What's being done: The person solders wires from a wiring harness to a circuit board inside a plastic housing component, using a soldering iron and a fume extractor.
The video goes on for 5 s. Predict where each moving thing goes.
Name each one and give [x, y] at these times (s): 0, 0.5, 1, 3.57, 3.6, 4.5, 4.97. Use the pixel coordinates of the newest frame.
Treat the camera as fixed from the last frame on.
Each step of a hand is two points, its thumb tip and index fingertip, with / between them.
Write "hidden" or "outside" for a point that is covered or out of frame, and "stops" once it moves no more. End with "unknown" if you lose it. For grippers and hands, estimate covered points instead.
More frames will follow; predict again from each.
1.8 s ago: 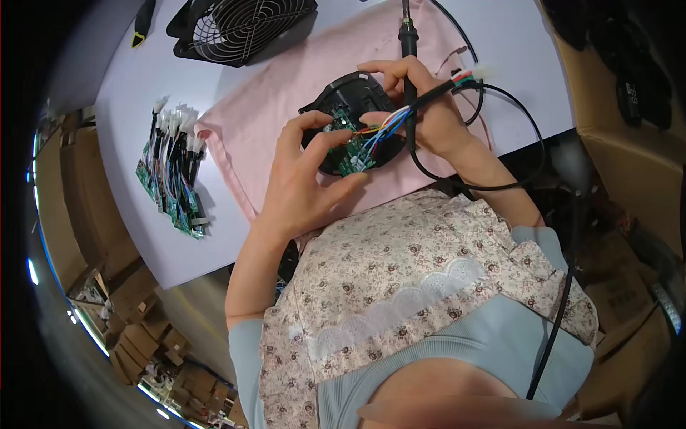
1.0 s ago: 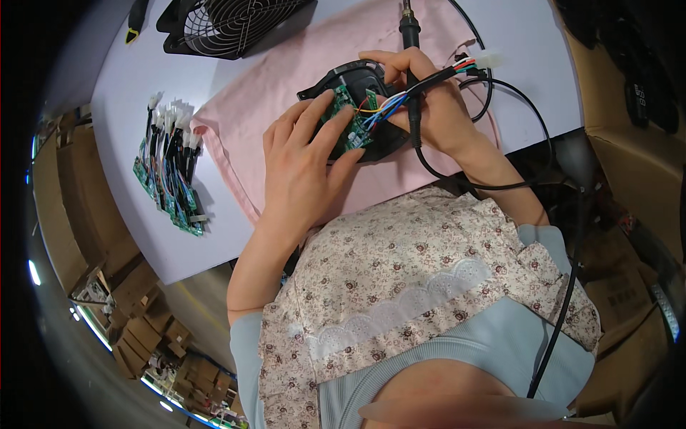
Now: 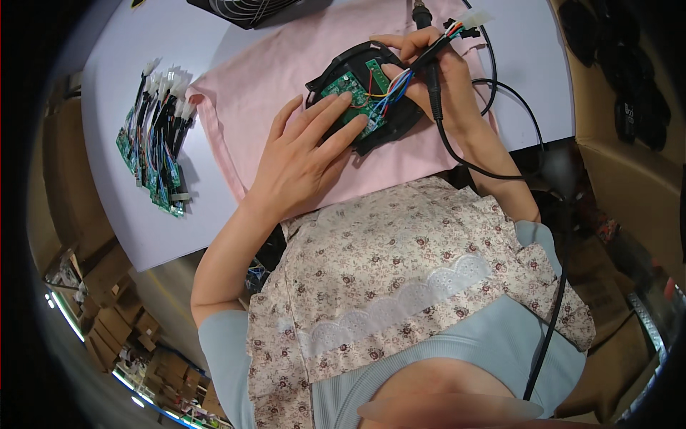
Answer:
black soldering iron: [427, 39] [432, 41] [594, 108] [426, 20] [426, 20] [423, 22] [421, 23]
left hand: [342, 152]/[362, 116] [347, 159]/[372, 127] [354, 159]/[370, 130] [355, 147]/[373, 125] [354, 147]/[373, 125] unknown
right hand: [386, 73]/[401, 54] [388, 68]/[406, 55] [592, 80]/[576, 55] [412, 11]/[429, 13] [411, 11]/[428, 12] stops

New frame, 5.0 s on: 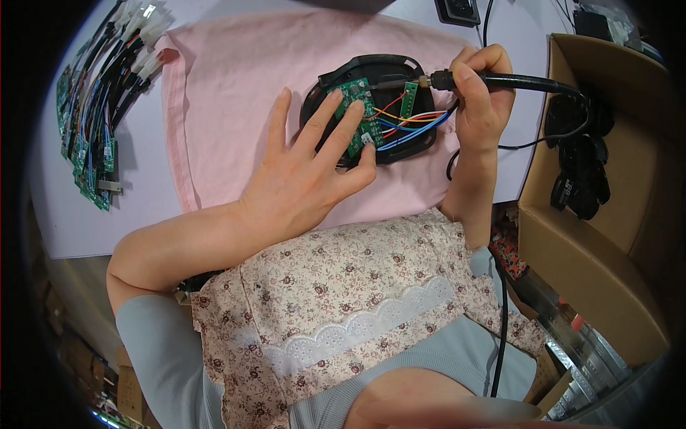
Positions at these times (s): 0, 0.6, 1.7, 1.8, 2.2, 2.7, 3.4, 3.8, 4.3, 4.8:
black soldering iron: [463, 79] [463, 81] [515, 139] [505, 149] [460, 192] [449, 186] [451, 184] [451, 183] [452, 182] [465, 178]
right hand: [457, 68]/[468, 73] [457, 71]/[468, 73] [552, 147]/[541, 137] [533, 167]/[524, 150] [464, 187]/[482, 185] [432, 172]/[460, 174] [437, 171]/[460, 174] [440, 170]/[462, 172] [443, 168]/[463, 171] [464, 166]/[475, 170]

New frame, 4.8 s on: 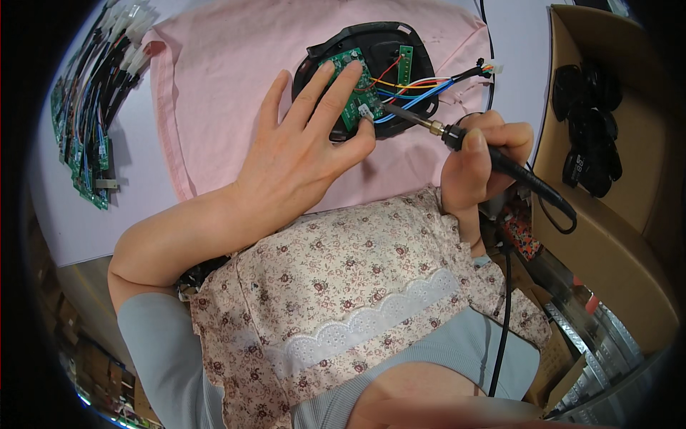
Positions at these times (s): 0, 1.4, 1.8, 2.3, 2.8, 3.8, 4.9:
black soldering iron: [472, 147] [447, 121] [448, 122] [450, 123] [450, 121] [533, 119] [509, 96]
right hand: [469, 133]/[482, 138] [435, 105]/[456, 109] [436, 105]/[458, 109] [440, 107]/[460, 110] [439, 108]/[461, 110] [485, 73]/[527, 94] [461, 71]/[502, 84]

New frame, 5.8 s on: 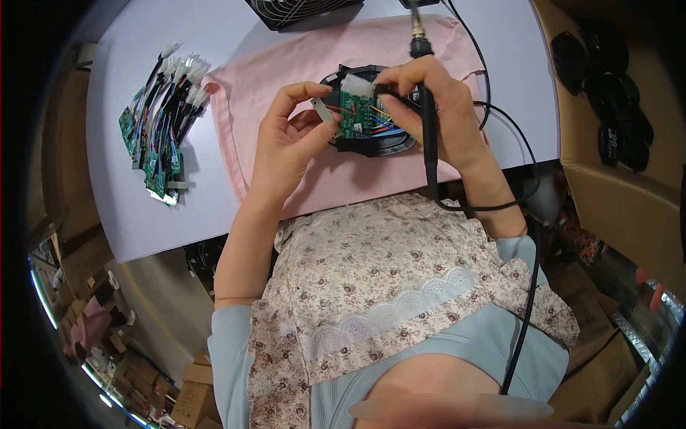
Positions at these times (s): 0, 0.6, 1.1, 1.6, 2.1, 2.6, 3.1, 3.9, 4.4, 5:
black soldering iron: [423, 71] [392, 103] [392, 91] [398, 89] [435, 89] [433, 91] [430, 95] [458, 96] [452, 94] [450, 94]
green circuit board with wire harness: [359, 114] [361, 103] [357, 100] [357, 99] [359, 110] [356, 111] [357, 109] [358, 110] [353, 97] [350, 98]
left hand: [336, 122]/[325, 89] [331, 123]/[322, 99] [344, 120]/[332, 81] [350, 123]/[336, 78] [311, 132]/[320, 118] [319, 131]/[326, 116] [351, 126]/[356, 116] [365, 111]/[364, 100] [377, 119]/[386, 108] [376, 127]/[387, 116]
right hand: [387, 98]/[403, 88] [386, 127]/[382, 116] [362, 127]/[373, 109] [367, 124]/[372, 109] [398, 94]/[412, 88] [393, 101]/[407, 93] [394, 102]/[406, 96] [413, 103]/[433, 93] [408, 104]/[431, 96] [405, 106]/[425, 96]

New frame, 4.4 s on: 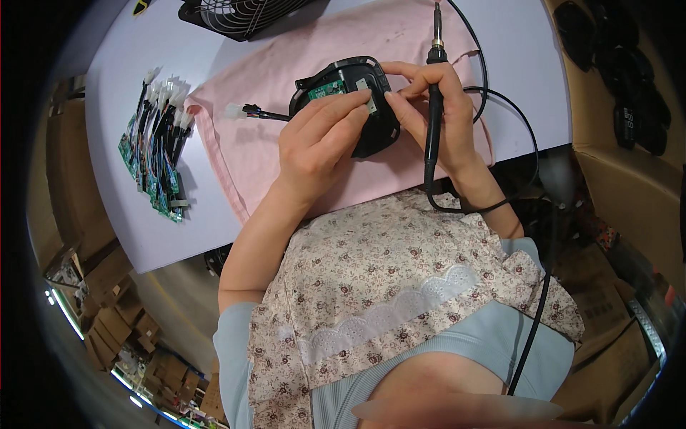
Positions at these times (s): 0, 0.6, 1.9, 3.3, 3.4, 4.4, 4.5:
black soldering iron: [436, 82] [434, 82] [472, 70] [459, 83] stops
left hand: [358, 118]/[363, 108] [359, 125]/[366, 115] [360, 140]/[372, 110] [376, 138]/[373, 118] stops
right hand: [390, 97]/[414, 86] [386, 100]/[407, 87] [455, 68]/[446, 57] [440, 67]/[449, 79] [438, 67]/[449, 78] [447, 70]/[458, 83] [447, 70]/[458, 83]

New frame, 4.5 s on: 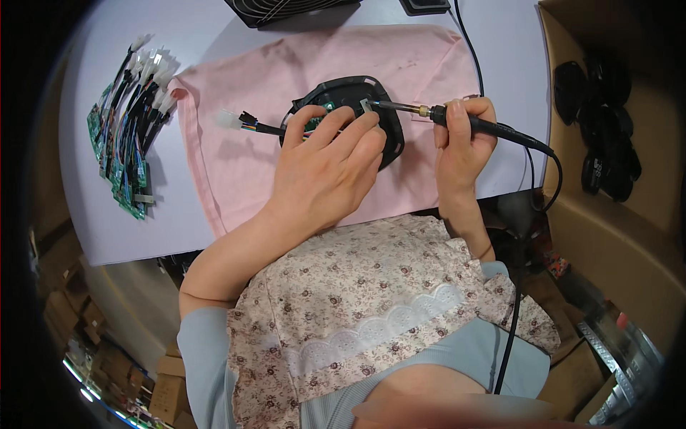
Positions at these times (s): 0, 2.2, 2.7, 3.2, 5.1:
black soldering iron: [459, 119] [459, 121] [458, 121] [457, 120] [467, 153]
right hand: [451, 101]/[457, 114] [449, 105]/[457, 114] [449, 105]/[456, 114] [448, 105]/[457, 114] [455, 135]/[461, 147]

